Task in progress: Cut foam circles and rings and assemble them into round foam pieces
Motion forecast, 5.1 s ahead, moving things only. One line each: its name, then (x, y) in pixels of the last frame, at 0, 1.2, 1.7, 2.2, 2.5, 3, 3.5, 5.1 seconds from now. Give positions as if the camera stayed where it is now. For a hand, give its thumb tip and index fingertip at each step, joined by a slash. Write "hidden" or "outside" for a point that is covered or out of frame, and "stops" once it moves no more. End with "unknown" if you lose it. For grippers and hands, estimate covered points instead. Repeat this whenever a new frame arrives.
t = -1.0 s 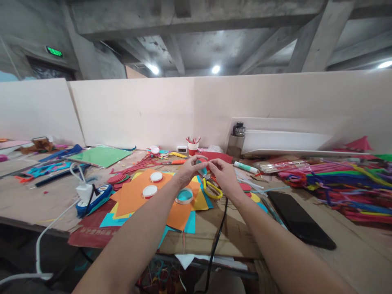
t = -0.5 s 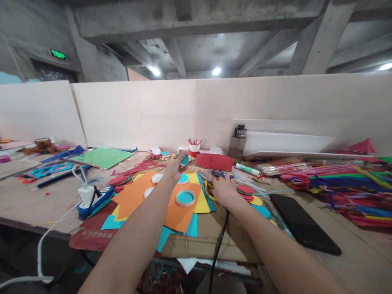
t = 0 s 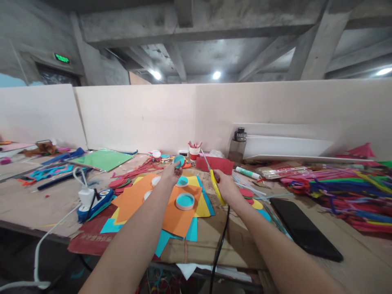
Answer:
yellow and red handled scissors: (213, 177) (217, 178) (225, 177) (225, 177) (223, 177) (214, 185) hidden (200, 199)
red cap with teal foam insert: (179, 162) (189, 165) (209, 168) (210, 169) (203, 169) (184, 156) (164, 147) hidden
left hand: (179, 162)/(176, 161) (187, 159)/(188, 160) (193, 160)/(197, 169) (197, 161)/(201, 170) (198, 162)/(198, 167) (179, 156)/(177, 159) (156, 147)/(158, 153) unknown
right hand: (209, 181)/(208, 174) (205, 174)/(211, 171) (214, 168)/(217, 172) (214, 168)/(216, 174) (212, 167)/(215, 173) (201, 175)/(202, 183) unknown

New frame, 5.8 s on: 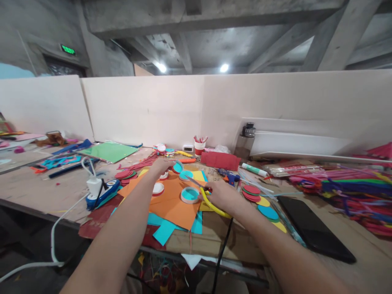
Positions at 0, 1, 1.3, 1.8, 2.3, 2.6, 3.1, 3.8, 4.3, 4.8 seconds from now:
yellow and red handled scissors: (205, 194) (214, 191) (216, 191) (217, 189) (215, 191) (214, 190) (216, 192) (216, 192) (216, 193) (216, 189)
red cap with teal foam insert: (178, 167) (197, 175) (190, 158) (172, 152) (187, 184) (184, 190) stops
left hand: (176, 163)/(172, 164) (194, 167)/(190, 172) (185, 155)/(183, 159) (169, 150)/(168, 156) (187, 176)/(182, 179) (170, 154)/(166, 155) (165, 153)/(164, 144) (164, 143)/(158, 139) (165, 143)/(157, 139) (181, 161)/(180, 164)
right hand: (202, 192)/(204, 190) (214, 185)/(214, 183) (217, 186)/(218, 186) (217, 186)/(220, 186) (215, 189)/(220, 189) (214, 191)/(220, 190) (217, 191)/(220, 191) (217, 193)/(220, 194) (218, 193)/(221, 193) (217, 187)/(219, 186)

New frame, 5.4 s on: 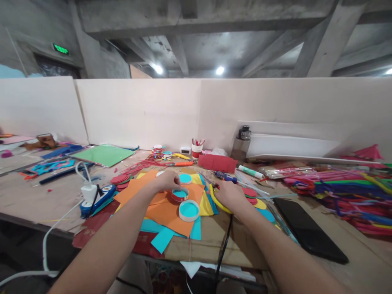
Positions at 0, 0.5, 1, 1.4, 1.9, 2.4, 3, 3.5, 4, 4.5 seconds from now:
yellow and red handled scissors: (213, 194) (212, 191) (213, 187) (215, 176) (215, 176) (196, 161) (213, 176) (219, 179) (210, 192) (213, 201)
red cap topped with teal foam circle: (184, 178) (185, 178) (186, 177) (199, 173) (195, 170) (185, 164) (193, 170) (202, 174) (187, 166) (203, 176)
white cap with teal foam insert: hidden hidden hidden (198, 176) (194, 173) (184, 167) (193, 173) (202, 177) (186, 168) (198, 175)
left hand: (185, 189)/(178, 189) (183, 176)/(182, 171) (187, 184)/(189, 172) (203, 181)/(201, 161) (195, 166)/(196, 169) (185, 161)/(185, 161) (196, 170)/(196, 168) (200, 174)/(204, 174) (183, 165)/(185, 165) (201, 172)/(205, 174)
right hand: (215, 190)/(216, 186) (207, 187)/(210, 185) (209, 184)/(209, 182) (205, 176)/(210, 170) (205, 174)/(208, 170) (195, 155)/(197, 156) (206, 173)/(209, 168) (207, 172)/(210, 168) (215, 191)/(215, 185) (199, 183)/(199, 167)

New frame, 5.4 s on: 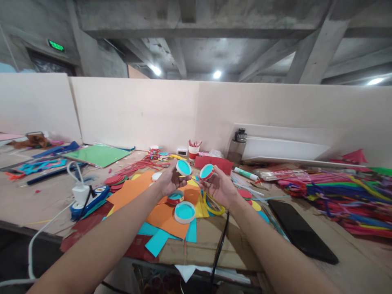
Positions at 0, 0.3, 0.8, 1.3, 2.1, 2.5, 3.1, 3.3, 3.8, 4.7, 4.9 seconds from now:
red cap with teal foam insert: (175, 198) (175, 198) (175, 198) (175, 198) (175, 198) (176, 191) (176, 192) (176, 192) (176, 192) (196, 175) (194, 175)
red cap topped with teal foam circle: (206, 171) (205, 174) (199, 180) (190, 191) (190, 191) (190, 191) (190, 191) (190, 191) (195, 187) stops
white cap with teal foam insert: (184, 167) (183, 168) (165, 156) (162, 155) (161, 156) (163, 155) (161, 158) (165, 158) (165, 158) (177, 183) (176, 188)
left hand: (179, 160)/(186, 167) (180, 162)/(186, 165) (161, 151)/(173, 156) (156, 149)/(164, 151) (154, 149)/(166, 152) (158, 150)/(168, 150) (156, 150)/(169, 154) (159, 151)/(171, 155) (160, 154)/(170, 154) (182, 177)/(176, 181) (182, 186)/(177, 183)
right hand: (213, 166)/(207, 172) (211, 171)/(204, 173) (202, 173)/(199, 172) (189, 191)/(190, 182) (180, 196)/(183, 191) (174, 198)/(176, 182) (196, 176)/(197, 175) (198, 180)/(197, 179) (193, 192)/(195, 180) (198, 177)/(200, 181) (200, 173)/(201, 178)

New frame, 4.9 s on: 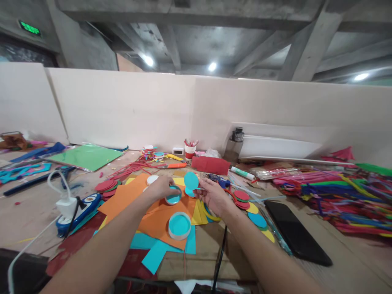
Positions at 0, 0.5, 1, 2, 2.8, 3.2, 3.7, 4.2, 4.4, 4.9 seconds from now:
yellow and red handled scissors: (211, 209) (211, 209) (208, 205) (211, 187) (201, 191) (202, 190) (202, 189) (202, 188) (202, 187) (209, 189)
red cap with teal foam insert: (191, 180) (187, 175) (177, 165) (175, 165) (181, 169) stops
left hand: (179, 191)/(174, 188) (189, 180)/(189, 170) (172, 163)/(175, 162) (177, 169)/(173, 158) (186, 179)/(180, 161) (185, 179)/(180, 162) (183, 176)/(181, 162) (180, 176)/(180, 164) (178, 174)/(179, 161) (173, 164)/(181, 166)
right hand: (198, 179)/(198, 183) (194, 186)/(193, 184) (209, 203)/(211, 192) (207, 185)/(206, 174) (202, 192)/(197, 178) (203, 193)/(196, 180) (207, 192)/(199, 178) (210, 192)/(201, 176) (209, 190)/(200, 176) (200, 188)/(198, 188)

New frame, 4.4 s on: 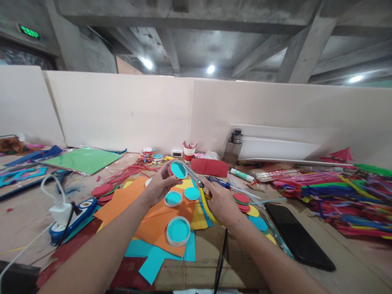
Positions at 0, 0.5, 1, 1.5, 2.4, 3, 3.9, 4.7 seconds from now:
left hand: (177, 176)/(177, 163) (172, 166)/(180, 169) (176, 170)/(178, 171) (175, 170)/(176, 163) (172, 168)/(175, 168) (173, 170)/(181, 169) (167, 164)/(177, 166) (164, 162)/(179, 174)
right hand: (209, 193)/(200, 178) (199, 191)/(197, 191) (198, 196)/(193, 191) (203, 195)/(197, 182) (204, 194)/(199, 185) (206, 195)/(199, 180) stops

